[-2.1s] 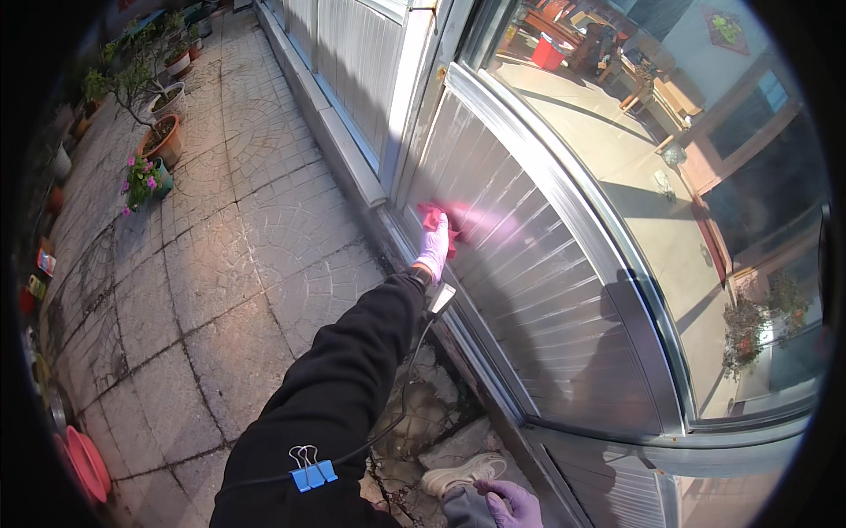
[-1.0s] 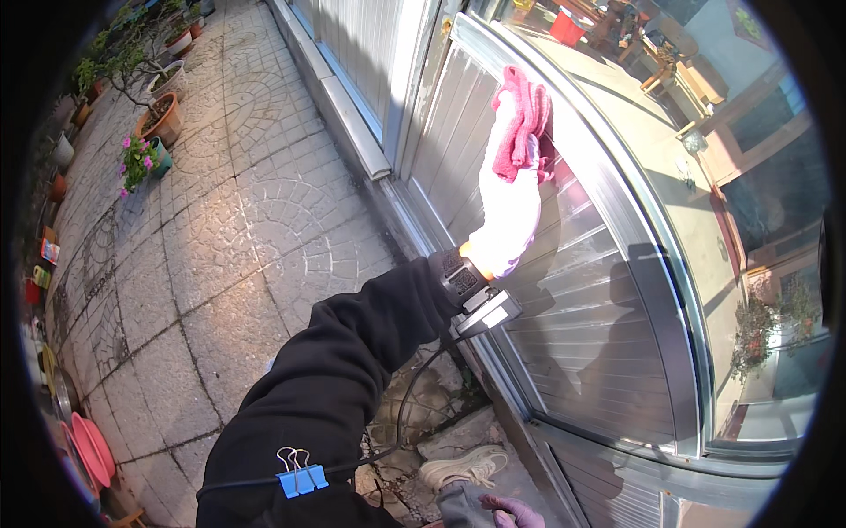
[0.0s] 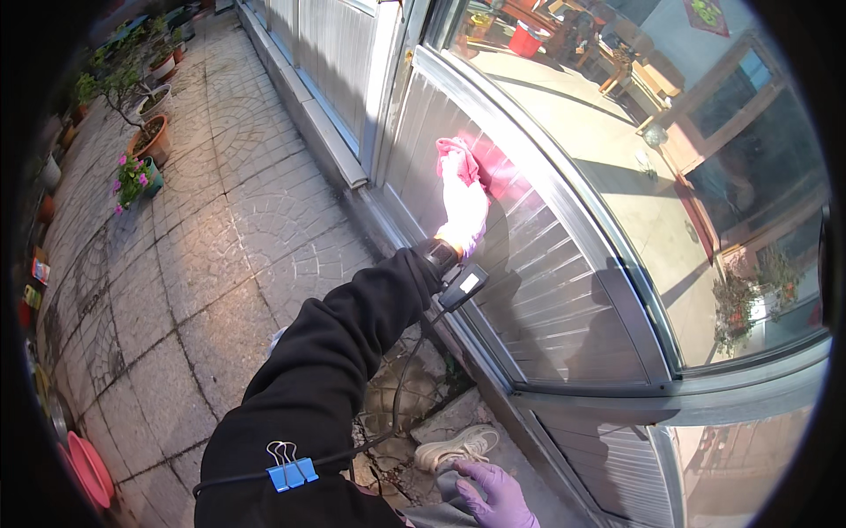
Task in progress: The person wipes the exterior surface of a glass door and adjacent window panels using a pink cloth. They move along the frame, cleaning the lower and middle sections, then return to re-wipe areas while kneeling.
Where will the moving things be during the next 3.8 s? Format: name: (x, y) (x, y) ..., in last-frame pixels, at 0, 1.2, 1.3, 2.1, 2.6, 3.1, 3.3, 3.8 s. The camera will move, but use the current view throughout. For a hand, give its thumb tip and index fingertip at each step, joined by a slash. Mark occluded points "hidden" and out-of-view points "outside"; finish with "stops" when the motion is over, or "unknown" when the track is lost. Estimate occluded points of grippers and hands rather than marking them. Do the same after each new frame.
pink cloth: (457, 158) (479, 214) (454, 241) (504, 248) (478, 259) (581, 296) (589, 333) (516, 293)
left hand: (473, 185)/(465, 152) (487, 234)/(470, 197) (462, 259)/(446, 231) (506, 272)/(502, 237) (492, 260)/(491, 253) (572, 330)/(590, 290) (561, 361)/(592, 344) (515, 289)/(515, 267)
right hand: (462, 483)/(462, 462) (467, 482)/(469, 462) (468, 480)/(470, 459) (468, 482)/(474, 460) (466, 478)/(475, 458) (452, 493)/(462, 476) (461, 487)/(471, 478) (453, 498)/(464, 487)

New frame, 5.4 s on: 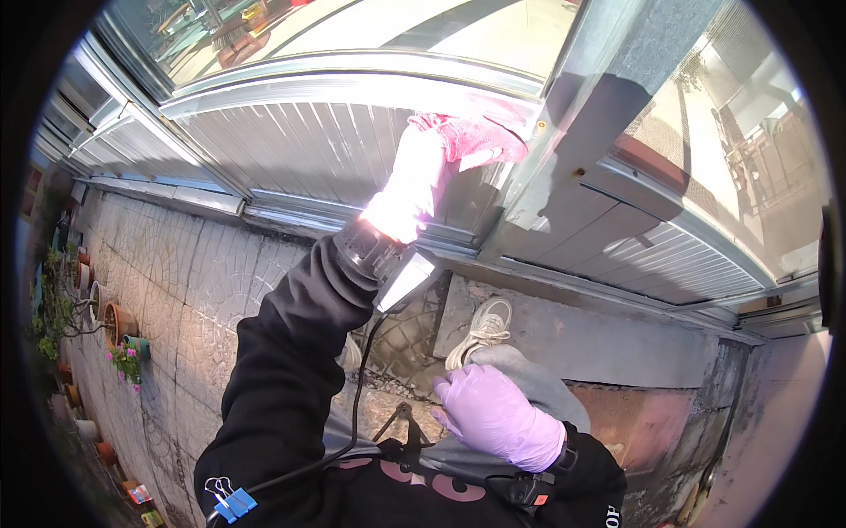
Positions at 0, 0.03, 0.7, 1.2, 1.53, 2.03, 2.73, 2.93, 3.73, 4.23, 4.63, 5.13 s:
pink cloth: (471, 140) (475, 150) (479, 190) (577, 18) (557, 134) hidden hidden outside (525, 200) (483, 266) (535, 230) (461, 279)
left hand: (472, 131)/(496, 126) (485, 142)/(505, 134) (470, 175)/(485, 173) (547, 84)/(574, 19) (538, 169)/(589, 135) unknown
right hand: (437, 411)/(453, 397) (437, 410)/(453, 397) (429, 401)/(443, 393) (423, 395)/(440, 385) (424, 401)/(439, 389) (419, 419)/(440, 404) (425, 415)/(434, 403) (425, 419)/(432, 409) (435, 425)/(438, 417) (426, 425)/(439, 407) (424, 393)/(442, 387) (471, 279)/(462, 248)

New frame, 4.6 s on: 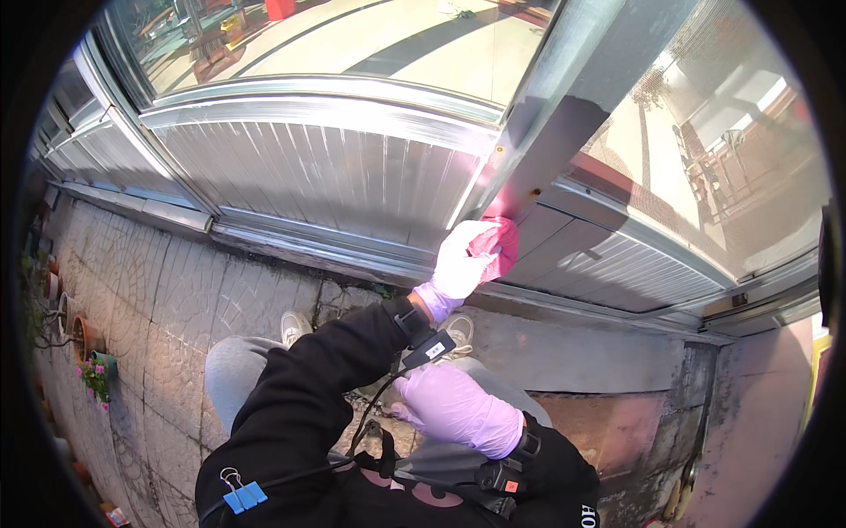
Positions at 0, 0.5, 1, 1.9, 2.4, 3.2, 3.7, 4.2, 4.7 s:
pink cloth: (494, 247) (426, 292) (605, 211) (715, 269) (718, 284) (507, 260) (581, 236) (516, 286) (578, 268)
left hand: (495, 248)/(495, 227) (411, 302)/(417, 256) (342, 334)/(354, 326) (407, 295)/(415, 297) (398, 296)/(405, 295) (382, 293)/(393, 285) (383, 294)/(391, 285) (381, 301)/(390, 291) (379, 308)/(390, 298)
right hand: (395, 403)/(412, 396) (436, 292)/(426, 264) (573, 207)/(612, 198) (707, 272)/(726, 270) (715, 281)/(730, 284) (496, 273)/(487, 265) (572, 258)/(571, 239) (505, 294)/(502, 285) (564, 269)/(574, 262)

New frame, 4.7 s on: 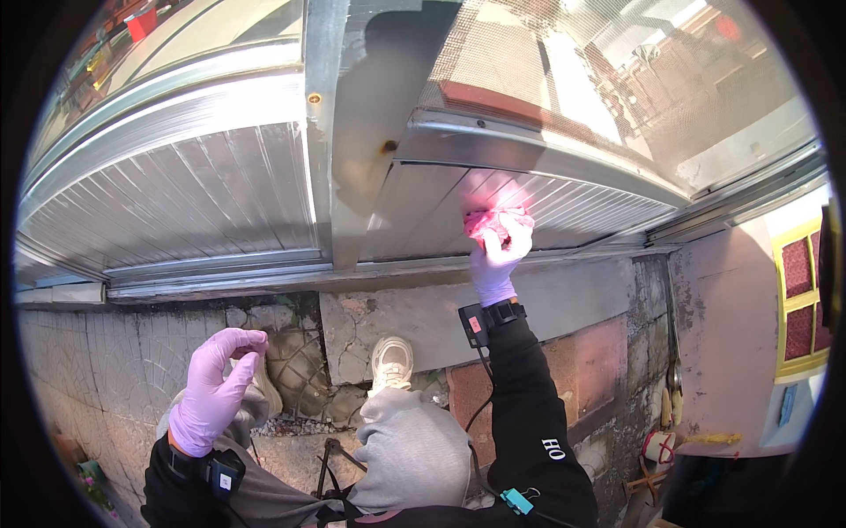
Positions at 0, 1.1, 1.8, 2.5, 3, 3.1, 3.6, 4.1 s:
pink cloth: (496, 224) (489, 257) (502, 252) (530, 245) (660, 203) (631, 217) (658, 211) (545, 245)
left hand: (253, 360)/(262, 342) (260, 352)/(265, 337) (260, 354)/(268, 340) (266, 353)/(271, 339) (258, 350)/(265, 338) (258, 350)/(263, 338) (271, 351)/(276, 338) (274, 363)/(279, 347)
right hand: (478, 229)/(489, 218) (497, 248)/(512, 242) (505, 250)/(521, 248) (538, 240)/(551, 245) (650, 202)/(675, 208) (636, 220)/(646, 216) (656, 212)/(678, 211) (543, 243)/(561, 245)

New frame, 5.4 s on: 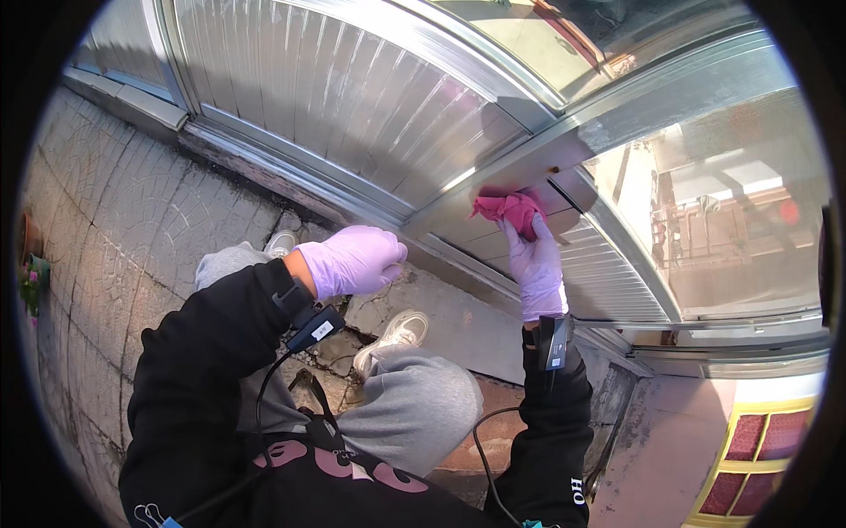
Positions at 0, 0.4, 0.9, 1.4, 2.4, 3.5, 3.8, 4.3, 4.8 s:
pink cloth: (512, 211) (475, 223) (467, 225) (722, 98) (625, 125) (421, 226) (458, 205) (545, 163) (553, 162)
left hand: (389, 272)/(394, 262) (385, 272)/(382, 267) (395, 273)/(391, 267) (387, 276)/(383, 267) (377, 280)/(370, 276) (365, 297)/(364, 288) (377, 298)/(372, 292) (373, 281)/(368, 277) (377, 274)/(371, 271)
right hand: (533, 214)/(521, 208) (468, 222)/(469, 217) (452, 226)/(464, 225) (701, 108)/(750, 95) (593, 138)/(629, 98) (402, 239)/(403, 230) (434, 229)/(428, 212) (503, 192)/(499, 162) (525, 190)/(515, 157)

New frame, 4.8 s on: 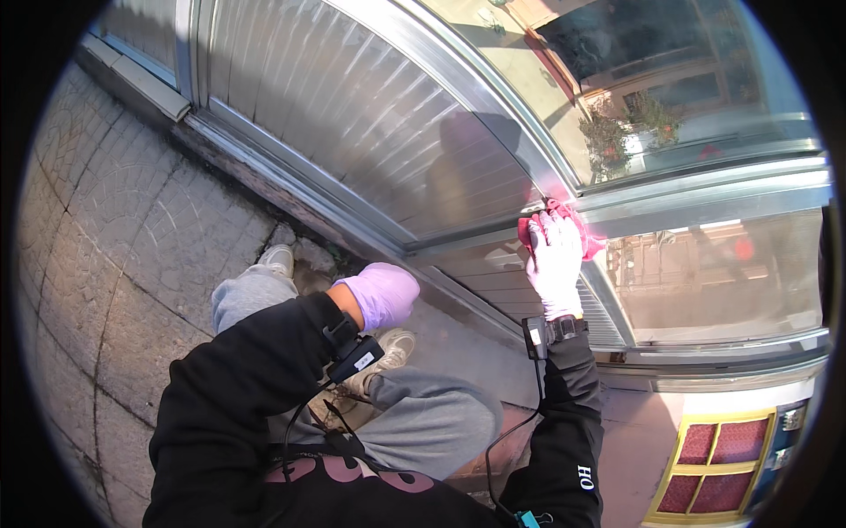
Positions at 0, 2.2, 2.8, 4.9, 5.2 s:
pink cloth: (560, 227) outside (246, 117) (311, 99) (352, 65)
left hand: (405, 306)/(395, 303) outside (239, 87)/(241, 89) (294, 72)/(299, 74) (343, 48)/(324, 38)
right hand: (534, 245)/(532, 219) (405, 333)/(402, 312) (404, 325)/(399, 306) (395, 341)/(395, 319) (402, 346)/(407, 333)

